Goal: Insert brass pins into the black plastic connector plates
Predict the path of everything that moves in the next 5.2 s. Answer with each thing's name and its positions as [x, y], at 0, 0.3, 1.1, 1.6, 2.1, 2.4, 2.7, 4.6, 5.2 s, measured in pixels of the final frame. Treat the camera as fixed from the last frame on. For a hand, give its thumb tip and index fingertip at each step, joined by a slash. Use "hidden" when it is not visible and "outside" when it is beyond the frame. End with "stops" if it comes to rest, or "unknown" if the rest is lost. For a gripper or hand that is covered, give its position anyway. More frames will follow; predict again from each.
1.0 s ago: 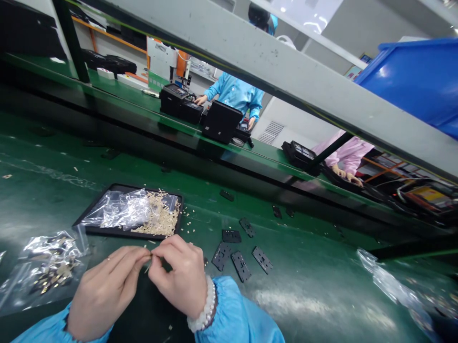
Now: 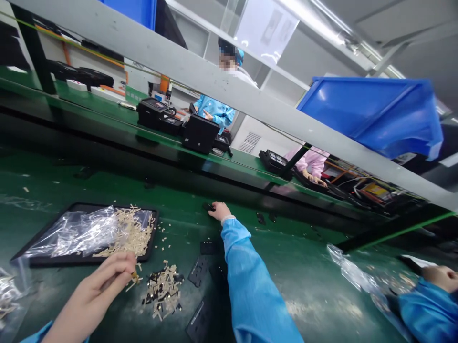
black plastic connector plate: [210, 207] [177, 224] [151, 288] [140, 293] [141, 292] [144, 291] [146, 291] hidden [142, 294]
small brass pin: [135, 274] [157, 257] [168, 300] [134, 321] [132, 323] [135, 323] [138, 322] hidden [139, 314]
left hand: [137, 267]/[134, 273] [158, 251]/[158, 256] [144, 278]/[142, 253] [143, 288]/[133, 271] [144, 287]/[132, 273] [143, 285]/[131, 274] [147, 284]/[137, 273] unknown
right hand: [206, 204]/[208, 200] [184, 223]/[181, 222] [163, 292]/[168, 307] [134, 316]/[141, 340] [136, 322]/[141, 334] [140, 324]/[143, 333] [146, 322]/[145, 332] outside [139, 320]/[145, 317]

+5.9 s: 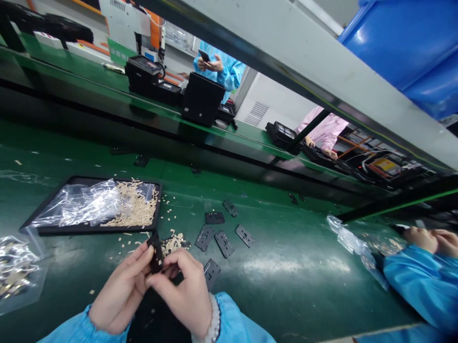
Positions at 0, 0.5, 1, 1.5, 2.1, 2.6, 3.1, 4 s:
black plastic connector plate: [155, 252] [273, 187] stops
small brass pin: hidden hidden hidden hidden [160, 253] [132, 242] [126, 241] [132, 235]
left hand: [158, 250]/[156, 245] [170, 238]/[169, 234] [179, 240]/[176, 243] [172, 246]/[176, 244] [158, 256]/[160, 257] [127, 242]/[129, 246] [123, 239]/[125, 244] [129, 238]/[130, 241]
right hand: [148, 272]/[160, 272] [227, 186]/[225, 187] [185, 245]/[184, 245] [182, 246]/[180, 253] [166, 252]/[159, 256] [156, 214]/[151, 219] [126, 241]/[123, 245] [163, 195]/[158, 196]

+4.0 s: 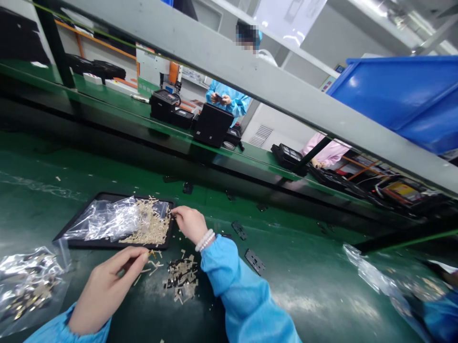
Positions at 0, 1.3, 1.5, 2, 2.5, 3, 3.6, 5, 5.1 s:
black plastic connector plate: [170, 178] [183, 231] [189, 250] [185, 272] [178, 283] [181, 284] [178, 281] [166, 281] [169, 281]
small brass pin: [151, 252] [178, 263] [182, 264] [189, 281] [159, 304] [160, 306] [160, 303] [160, 298] [161, 297]
right hand: [177, 214]/[173, 214] [173, 233]/[174, 234] [188, 262]/[184, 266] [188, 282]/[191, 293] [159, 302]/[166, 320] [166, 305]/[174, 318] [167, 308]/[165, 324] [175, 325]/[166, 328] [181, 308]/[174, 313]

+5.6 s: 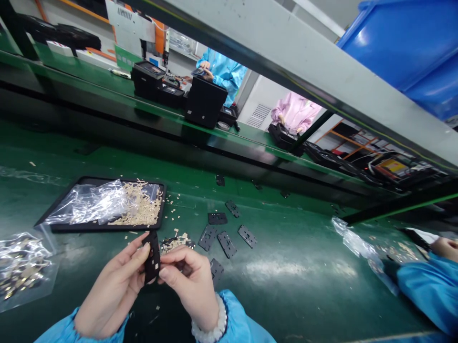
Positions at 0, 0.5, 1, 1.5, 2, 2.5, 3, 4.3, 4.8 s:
black plastic connector plate: [152, 257] [154, 252] [158, 254] [147, 250] [147, 250] [165, 255] [161, 262] [158, 269] [152, 272]
right hand: [155, 275]/[158, 265] [154, 271]/[157, 267] [142, 277]/[155, 261] [164, 268]/[162, 279] [159, 270]/[164, 278] [174, 257]/[170, 263] [177, 260]/[168, 262] [168, 291]/[156, 290] [175, 268]/[169, 267]

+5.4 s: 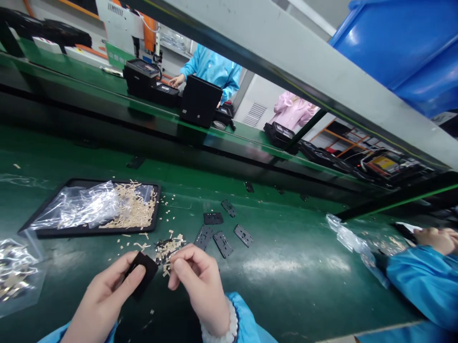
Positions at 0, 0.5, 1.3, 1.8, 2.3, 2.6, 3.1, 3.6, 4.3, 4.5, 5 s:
black plastic connector plate: [142, 274] [145, 286] [140, 291] [141, 291] [148, 280] [149, 279] [145, 282] [144, 288] [144, 291] [142, 295] [142, 297]
left hand: [148, 266]/[151, 262] [155, 273]/[159, 275] [154, 280]/[157, 280] [155, 277]/[155, 286] [145, 284]/[151, 276] [149, 280]/[154, 274] [155, 270]/[158, 265] [154, 276]/[160, 275] [153, 279]/[159, 276] [152, 283]/[158, 281] [155, 281]/[158, 289]
right hand: [170, 261]/[167, 268] [157, 282]/[159, 288] [154, 292]/[167, 298] [161, 280]/[162, 284] [167, 279]/[159, 285] [172, 274]/[169, 286] [156, 285]/[155, 281] [159, 287]/[165, 286] [145, 305]/[165, 297] [147, 309]/[166, 300] [166, 279]/[160, 292]

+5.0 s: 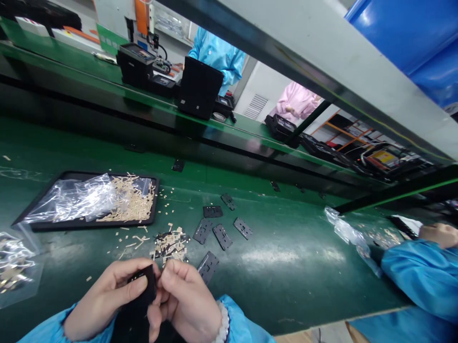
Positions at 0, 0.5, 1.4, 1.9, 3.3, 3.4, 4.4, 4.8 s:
black plastic connector plate: [143, 287] [145, 283] [151, 261] [242, 173] stops
left hand: [154, 274]/[158, 281] [151, 271]/[154, 280] [161, 257]/[164, 242] [148, 239]/[151, 232] [177, 237]/[178, 238] [181, 240]/[182, 240] [163, 243]/[160, 251] [167, 243]/[165, 250]
right hand: [165, 272]/[160, 283] [161, 278]/[153, 290] [171, 251]/[175, 252] [204, 209]/[207, 215] [245, 172]/[248, 171] [244, 175]/[247, 174] [171, 242]/[164, 243] [169, 242]/[173, 254]

